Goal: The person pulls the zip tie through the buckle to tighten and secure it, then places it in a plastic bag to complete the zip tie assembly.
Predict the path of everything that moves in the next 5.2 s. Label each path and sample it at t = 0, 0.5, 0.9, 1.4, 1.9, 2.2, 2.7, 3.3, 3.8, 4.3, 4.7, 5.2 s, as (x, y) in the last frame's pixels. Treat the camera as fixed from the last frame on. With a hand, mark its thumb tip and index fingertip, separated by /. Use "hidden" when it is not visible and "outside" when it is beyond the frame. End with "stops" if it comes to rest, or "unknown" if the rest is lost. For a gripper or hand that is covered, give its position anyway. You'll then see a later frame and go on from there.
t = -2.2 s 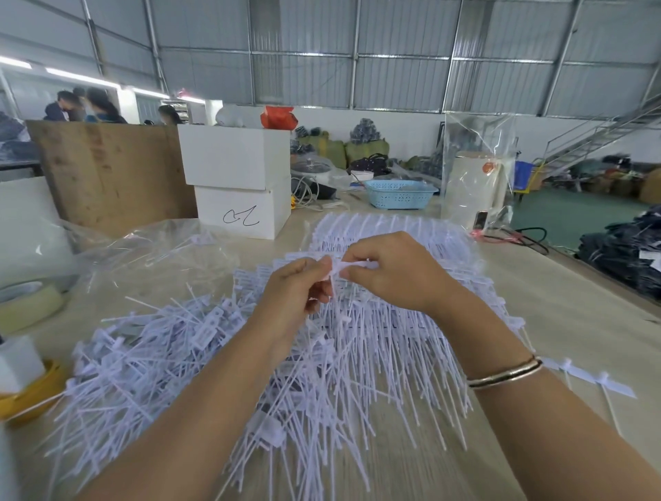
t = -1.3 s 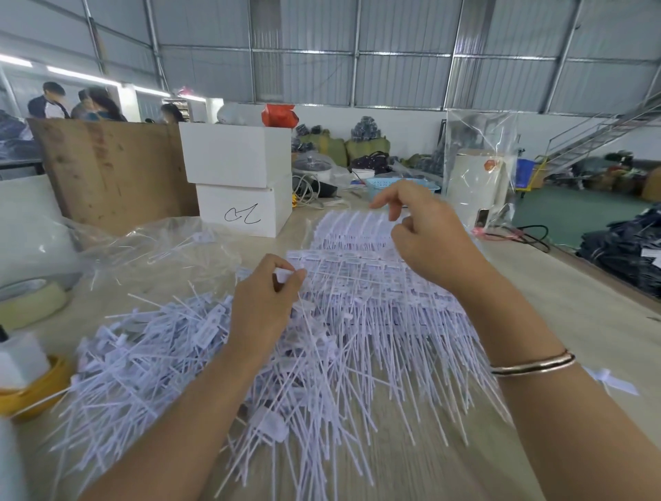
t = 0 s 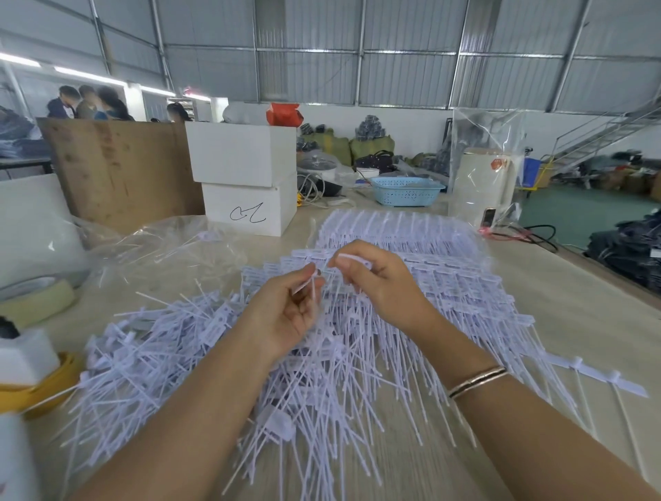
long strip of white zip ties: hidden hidden hidden (388, 259) (388, 259) (388, 259) (388, 259) (388, 259) (384, 262) (451, 195) (399, 285) (417, 295)
short strip of white zip ties: (353, 260) (338, 272) hidden hidden hidden hidden hidden hidden hidden hidden hidden hidden
pile of loose white zip ties: (205, 365) (205, 365) (205, 365) (202, 358) (198, 358) (196, 359) (194, 358) stops
left hand: (319, 268)/(317, 276) (291, 277)/(298, 258) (322, 283)/(326, 274) (352, 328)/(330, 352) (318, 296)/(309, 324) (336, 316)/(344, 303) (326, 309)/(327, 336) (315, 300)/(327, 284) (312, 307)/(313, 329) (305, 300)/(312, 325) (287, 269)/(299, 284) (319, 277)/(326, 281)
right hand: (336, 257)/(328, 268) (334, 262)/(329, 265) (356, 261)/(341, 260) (362, 270)/(361, 277) (334, 283)/(340, 299) (381, 292)/(378, 281) (369, 285)/(376, 304) (329, 274)/(326, 268) (350, 260)/(357, 251) (403, 183)/(391, 181) (395, 283)/(375, 276) (320, 294)/(330, 303)

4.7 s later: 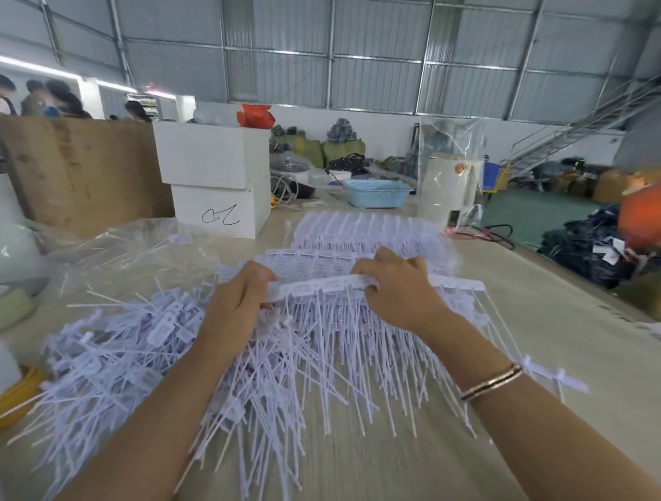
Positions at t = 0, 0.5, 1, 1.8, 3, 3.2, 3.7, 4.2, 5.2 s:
long strip of white zip ties: (374, 282) (390, 291) (384, 280) (392, 292) (392, 283) (397, 283) (398, 280) (410, 277) (395, 309)
left hand: (265, 270)/(278, 285) (297, 277)/(305, 280) (290, 262)/(295, 294) (293, 259)/(309, 286) (303, 268)/(313, 297) (300, 265)/(309, 298) (297, 258)/(321, 273) (275, 281)/(280, 302) (297, 312)/(299, 326)
right hand: (370, 281)/(350, 274) (299, 293)/(308, 302) (296, 282)/(305, 287) (321, 288)/(295, 251) (304, 280)/(313, 286) (305, 275)/(315, 284) (311, 267)/(327, 283) (306, 266)/(300, 242) (297, 327)/(292, 314)

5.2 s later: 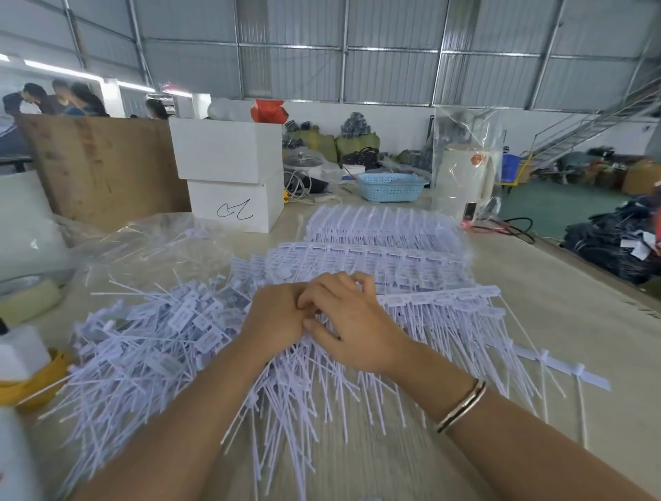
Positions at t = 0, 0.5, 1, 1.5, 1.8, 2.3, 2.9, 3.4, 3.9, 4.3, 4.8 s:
long strip of white zip ties: (405, 300) (412, 304) (412, 305) (407, 305) (408, 307) (406, 303) (425, 302) (413, 302) (411, 300) (395, 299) (384, 290)
left hand: (308, 303)/(310, 316) (325, 283)/(319, 299) (334, 290)/(326, 299) (329, 284)/(317, 307) (331, 287)/(319, 305) (327, 287)/(321, 315) (290, 264)/(286, 291) (347, 294)/(331, 322) (332, 294)/(326, 318) (329, 291)/(328, 315) (322, 282)/(331, 297)
right hand: (307, 317)/(303, 304) (346, 302)/(336, 287) (342, 302)/(333, 290) (335, 303)/(335, 300) (342, 302)/(336, 300) (334, 305)/(343, 306) (341, 300)/(342, 301) (359, 315)/(342, 280) (354, 291)/(352, 304) (333, 303)/(337, 309) (329, 298)/(327, 302)

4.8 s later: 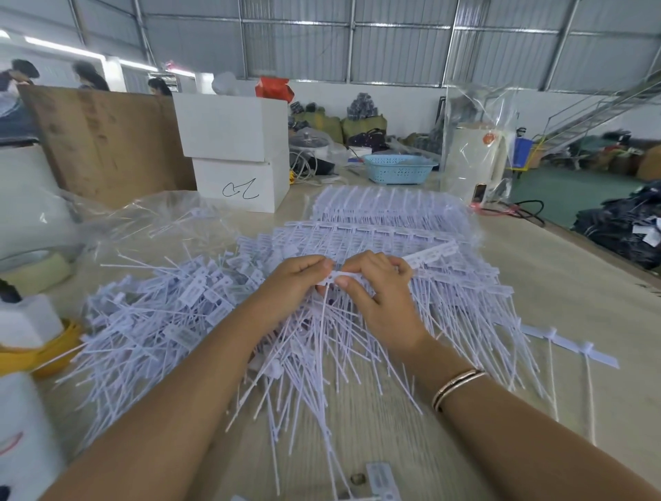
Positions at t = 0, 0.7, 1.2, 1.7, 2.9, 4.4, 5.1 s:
long strip of white zip ties: (393, 265) (408, 269) (393, 266) (380, 275) (395, 247) (372, 269) (359, 252)
left hand: (330, 257)/(338, 274) (308, 245)/(304, 274) (345, 274)/(336, 286) (326, 262)/(322, 288) (285, 229)/(300, 248) (323, 263)/(318, 283) (306, 247)/(314, 277)
right hand: (337, 273)/(335, 277) (367, 259)/(350, 248) (353, 277)/(339, 243) (328, 274)/(336, 285) (342, 238)/(343, 248) (326, 272)/(333, 281) (317, 258)/(321, 266)

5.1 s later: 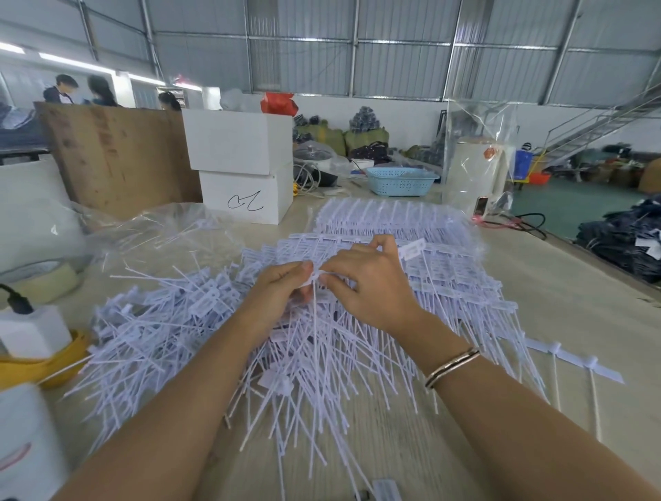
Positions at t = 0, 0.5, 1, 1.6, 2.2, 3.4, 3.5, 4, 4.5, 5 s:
long strip of white zip ties: (364, 265) (387, 273) (374, 289) (353, 283) (352, 277) (359, 276) (357, 277) (354, 252) (363, 226) (377, 239)
left hand: (311, 260)/(319, 289) (305, 259)/(302, 287) (333, 282)/(336, 294) (318, 277)/(328, 287) (313, 271)/(318, 286) (327, 261)/(329, 274) (321, 269)/(324, 276) (345, 238)/(332, 264) (339, 203)/(341, 229) (311, 232)/(294, 253)
right hand: (322, 271)/(326, 279) (341, 260)/(332, 254) (348, 288)/(333, 253) (330, 284)/(339, 295) (318, 276)/(323, 281) (341, 283)/(317, 247) (334, 282)/(315, 250) (336, 261)/(338, 268) (342, 221)/(358, 233) (369, 240)/(355, 231)

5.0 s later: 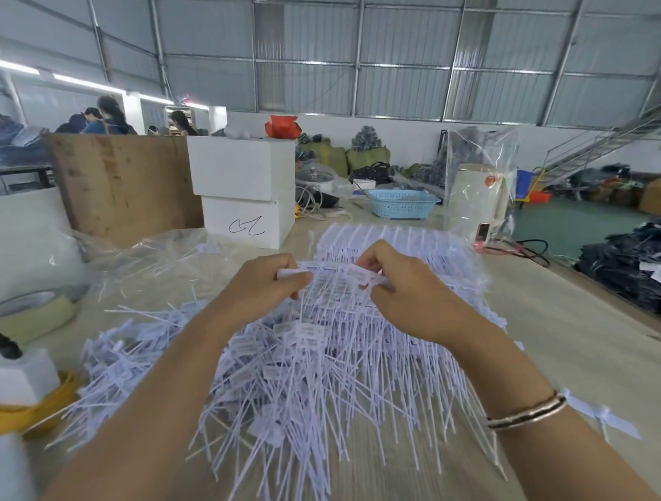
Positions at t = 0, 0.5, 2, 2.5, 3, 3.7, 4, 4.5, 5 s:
long strip of white zip ties: (378, 281) (374, 275) (363, 263) (386, 245) (285, 283) hidden hidden hidden hidden
left hand: (310, 270)/(293, 291) (365, 250)/(353, 269) (350, 243)/(349, 286) (323, 234)/(307, 269) (270, 279)/(257, 278) (281, 291)/(282, 284) (283, 293)/(282, 277) (310, 314)/(310, 291) (300, 315)/(307, 306)
right hand: (370, 282)/(355, 274) (365, 276)/(354, 244) (365, 260)/(368, 274) (371, 237)/(354, 235) (294, 287)/(280, 275) (294, 366)/(321, 335) (276, 351)/(308, 335) (296, 335)/(309, 315) (295, 395)/(303, 387)

